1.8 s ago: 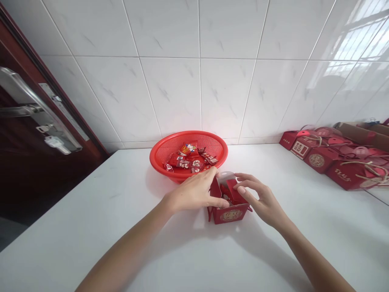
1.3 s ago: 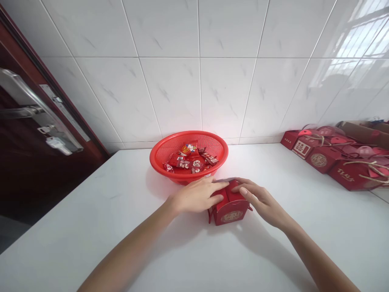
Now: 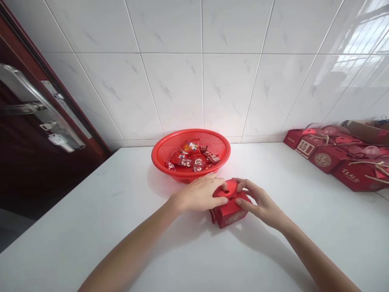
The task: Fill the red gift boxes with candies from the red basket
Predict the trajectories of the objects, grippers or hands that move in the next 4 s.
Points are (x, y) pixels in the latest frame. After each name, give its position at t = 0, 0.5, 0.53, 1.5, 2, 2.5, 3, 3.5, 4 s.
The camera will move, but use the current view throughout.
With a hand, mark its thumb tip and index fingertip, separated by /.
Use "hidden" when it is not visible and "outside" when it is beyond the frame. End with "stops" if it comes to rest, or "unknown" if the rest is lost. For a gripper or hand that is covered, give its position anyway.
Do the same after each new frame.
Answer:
right hand: (236, 196)/(240, 196) (236, 197)/(239, 196) (237, 197)/(239, 196) (238, 201)/(236, 203) stops

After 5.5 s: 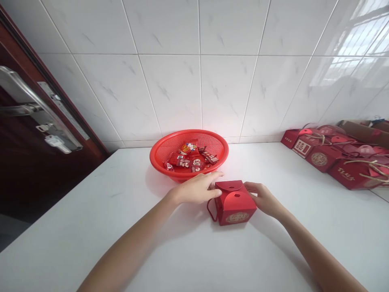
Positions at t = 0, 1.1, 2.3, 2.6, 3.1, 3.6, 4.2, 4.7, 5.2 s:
red gift box with cord handles: (235, 204) (236, 205) (235, 206) (235, 206) (235, 206) (235, 206) (236, 191) (216, 196) (235, 175)
left hand: (220, 193)/(223, 175) (225, 203)/(227, 188) (227, 207)/(227, 185) (227, 207)/(227, 186) (227, 208)/(228, 186) (225, 198)/(225, 183) (224, 170)/(231, 155) (211, 167)/(223, 136) (230, 190)/(222, 144)
right hand: (239, 192)/(234, 194) (246, 189)/(243, 186) (239, 196)/(236, 192) (238, 197)/(235, 192) (239, 197)/(234, 194) (245, 188)/(241, 187) (246, 169)/(248, 181) (223, 161)/(229, 168) (236, 135)/(242, 145)

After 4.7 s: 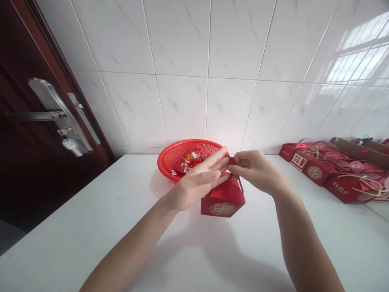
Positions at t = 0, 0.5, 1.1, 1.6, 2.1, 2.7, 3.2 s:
red gift box with cord handles: (223, 198) (239, 181) (230, 186) (230, 194) (230, 201) (240, 200) (271, 198)
left hand: (222, 171)/(230, 147) (235, 195)/(226, 154) (232, 197)/(235, 157) (233, 198)/(235, 161) (231, 210)/(236, 171) (241, 211)/(237, 165) (223, 219)/(220, 206)
right hand: (229, 168)/(234, 174) (240, 146)/(246, 155) (235, 149)/(245, 157) (235, 147)/(246, 155) (238, 166)/(241, 167) (245, 161)/(245, 168) (275, 161)/(281, 165)

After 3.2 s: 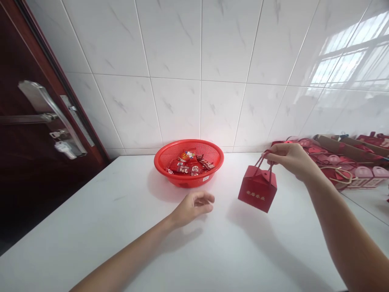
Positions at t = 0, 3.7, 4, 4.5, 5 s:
red gift box with cord handles: (258, 188) (296, 175) stops
red gift box with rounded flaps: hidden (146, 224) (202, 213) (203, 207) (203, 207)
left hand: (217, 210)/(214, 199) (161, 236)/(183, 214) (221, 203)/(223, 178) (200, 190)/(202, 198) (192, 199)/(204, 196)
right hand: (261, 156)/(266, 159) (198, 252)/(193, 221) (213, 207)/(213, 190) (218, 202)/(217, 183) (213, 211)/(209, 203)

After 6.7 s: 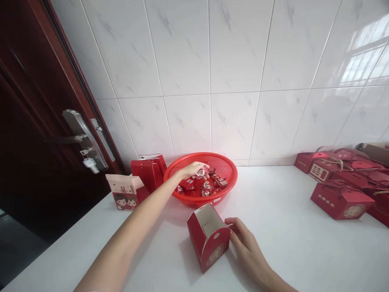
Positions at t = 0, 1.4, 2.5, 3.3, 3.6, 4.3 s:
long dark red candy packet: hidden (218, 169) (258, 205) (256, 206) (246, 213) (245, 214)
small red and white candy packet: (201, 173) hidden (239, 193) (252, 210) (241, 215) (240, 217)
left hand: (205, 169)/(210, 172) (226, 167)/(221, 170) (257, 185)/(255, 192) (233, 180)/(233, 183) (198, 194)/(196, 189) (201, 197)/(197, 194)
right hand: (228, 226)/(224, 227) (227, 226)/(223, 227) (255, 202)/(249, 197) (249, 207)/(245, 207) (241, 213)/(236, 209) (239, 214)/(235, 211)

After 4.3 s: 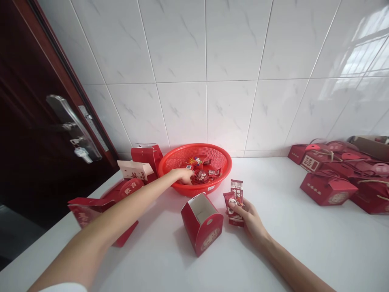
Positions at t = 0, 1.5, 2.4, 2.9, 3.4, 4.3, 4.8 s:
red gift box with rounded flaps: (202, 225) (202, 225) (202, 225) (202, 225) (202, 225) (202, 225) (200, 235)
long dark red candy packet: (236, 201) (236, 200) (248, 185) (210, 165) (221, 163) (210, 198) (204, 213)
small red and white candy packet: (232, 204) (231, 204) (240, 193) (202, 175) (185, 188) (164, 234) (167, 233)
red candy packet with white ends: hidden (204, 164) (217, 178) (192, 178) (191, 178) (176, 225) hidden
left hand: (196, 186)/(192, 184) (208, 161)/(204, 157) (219, 179)/(214, 166) (200, 166)/(206, 170) (194, 173)/(188, 182) (181, 223)/(172, 229) (179, 219)/(169, 224)
right hand: (230, 201)/(227, 198) (230, 202)/(228, 201) (238, 195)/(236, 188) (196, 178)/(203, 174) (216, 159)/(214, 163) (207, 205)/(204, 212) (202, 214)/(196, 219)

